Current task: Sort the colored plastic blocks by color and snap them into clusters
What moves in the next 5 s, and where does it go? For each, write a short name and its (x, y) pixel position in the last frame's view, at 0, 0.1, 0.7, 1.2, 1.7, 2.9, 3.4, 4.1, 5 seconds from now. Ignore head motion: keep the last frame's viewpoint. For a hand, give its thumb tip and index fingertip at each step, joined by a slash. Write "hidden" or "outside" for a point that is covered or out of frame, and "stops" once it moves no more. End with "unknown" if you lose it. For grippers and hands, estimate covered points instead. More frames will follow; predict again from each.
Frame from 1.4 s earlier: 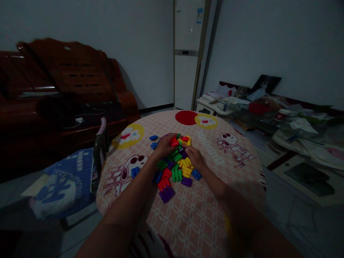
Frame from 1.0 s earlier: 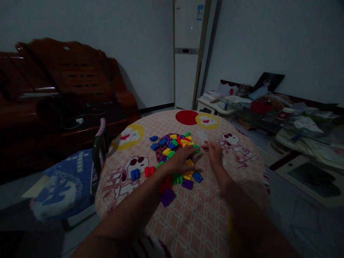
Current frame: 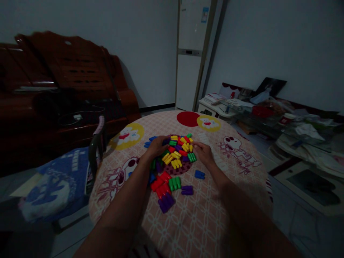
green plastic block: (192, 157) (192, 157) (191, 158) (199, 146) (202, 142) (206, 140) stops
green plastic block: (173, 143) (173, 143) (173, 143) (173, 143) (173, 143) (174, 142) (183, 142) (206, 139) (207, 140)
left hand: (168, 145)/(169, 138) (167, 146)/(168, 140) (166, 145)/(168, 141) (166, 144)/(167, 141) (167, 144)/(167, 141) (176, 145)/(177, 140) (185, 146)/(184, 140) (173, 140)/(173, 138) (190, 137)/(188, 139)
right hand: (194, 146)/(191, 144) (193, 143)/(190, 143) (190, 161)/(193, 157) (205, 144)/(203, 143) (203, 143)/(201, 144) (191, 142)/(187, 142) (185, 144)/(186, 146) (206, 142)/(206, 142) (211, 139)/(209, 138)

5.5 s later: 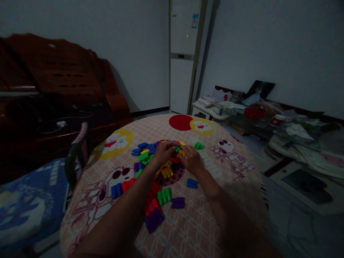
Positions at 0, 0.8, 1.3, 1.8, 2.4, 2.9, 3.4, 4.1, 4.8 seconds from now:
green plastic block: (177, 149) (181, 149) (205, 142) (202, 144) (202, 144) hidden hidden hidden hidden
green plastic block: (144, 157) (144, 157) (144, 157) hidden hidden (165, 146) (179, 147) (206, 148) (204, 148)
left hand: (177, 149)/(179, 147) (179, 149)/(183, 147) (174, 146)/(176, 143) (167, 142)/(168, 139) (146, 160)/(148, 152) (166, 144)/(163, 143) (177, 148)/(173, 148) (168, 143)/(166, 142) (154, 159)/(155, 156)
right hand: (178, 154)/(178, 146) (183, 151)/(179, 148) (207, 142)/(206, 140) (205, 143)/(201, 142) (206, 141)/(204, 138) (180, 146)/(181, 140) (181, 146)/(180, 143) (208, 145)/(205, 143) (205, 145)/(204, 143)

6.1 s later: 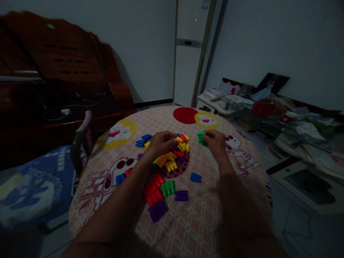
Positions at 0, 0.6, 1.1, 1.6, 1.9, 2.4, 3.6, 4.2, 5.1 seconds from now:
green plastic block: (168, 188) (168, 188) (168, 188) (170, 177) (198, 142) (215, 139) (211, 142) hidden hidden
green plastic block: hidden hidden hidden (149, 153) (149, 153) (149, 153) (146, 155) (160, 144) (209, 143)
left hand: (179, 141)/(177, 139) (171, 137)/(170, 136) (157, 130)/(156, 128) (161, 131)/(159, 128) (162, 131)/(159, 129) (164, 132)/(161, 130) (145, 156)/(147, 153) (160, 146)/(162, 142) (166, 142)/(166, 140)
right hand: (202, 136)/(201, 134) (208, 144)/(204, 143) (167, 181)/(166, 178) (173, 178)/(169, 176) (198, 144)/(197, 140) (216, 140)/(218, 138) (215, 139)/(214, 135) (184, 145)/(181, 139) (212, 145)/(209, 144)

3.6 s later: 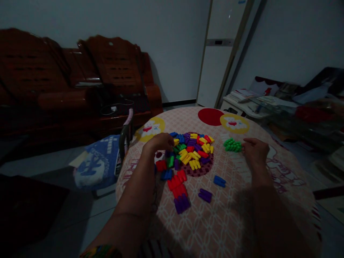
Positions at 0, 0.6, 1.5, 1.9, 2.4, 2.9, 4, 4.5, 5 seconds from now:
green plastic block: (174, 150) (189, 141) (237, 147) (235, 147) hidden hidden hidden hidden hidden
green plastic block: (182, 147) (182, 147) (182, 147) (182, 147) (182, 146) (208, 150) (239, 151) stops
left hand: (172, 151)/(174, 148) (188, 144)/(189, 140) (194, 140)/(193, 138) (182, 137)/(183, 138) (183, 149)/(182, 141) (208, 152)/(208, 146) (205, 141)/(205, 134) (181, 124)/(180, 119) (173, 118)/(171, 115)
right hand: (244, 144)/(242, 140) (211, 145)/(208, 139) (240, 150)/(236, 148) (239, 149)/(235, 147) (242, 141)/(240, 141) (213, 148)/(211, 148) (245, 151)/(242, 152) (226, 144)/(222, 144) (170, 171)/(167, 169)

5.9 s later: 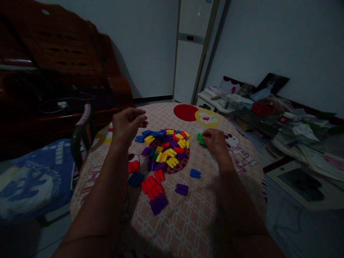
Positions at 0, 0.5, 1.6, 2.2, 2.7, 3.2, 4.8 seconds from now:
green plastic block: (200, 137) (206, 142) (209, 145) hidden hidden hidden hidden
green plastic block: (155, 156) (155, 156) hidden (163, 154) (186, 140) (201, 133) hidden
left hand: (147, 117)/(145, 114) (147, 117)/(146, 114) (159, 141)/(160, 143) (160, 138)/(161, 138) (173, 138)/(175, 133) (163, 134)/(163, 131) (192, 141)/(192, 139)
right hand: (203, 137)/(200, 138) (209, 144)/(206, 145) (154, 166)/(153, 164) (163, 156)/(158, 150) (187, 139)/(185, 134) (202, 130)/(202, 129) unknown

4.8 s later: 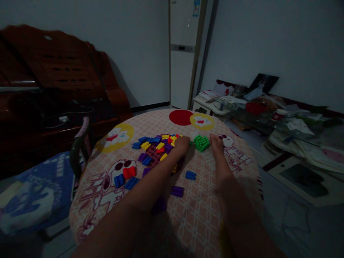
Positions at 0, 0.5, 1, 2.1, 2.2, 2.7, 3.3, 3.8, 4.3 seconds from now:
yellow plastic block: hidden hidden hidden hidden hidden (172, 159) (191, 140) (219, 141) (217, 141)
left hand: (187, 144)/(188, 143) (189, 145)/(189, 142) (192, 144)/(193, 139) (188, 139)/(189, 128) (176, 134)/(176, 124) (149, 144)/(149, 138) (150, 144)/(150, 140) (151, 143)/(151, 138) (163, 145)/(168, 140)

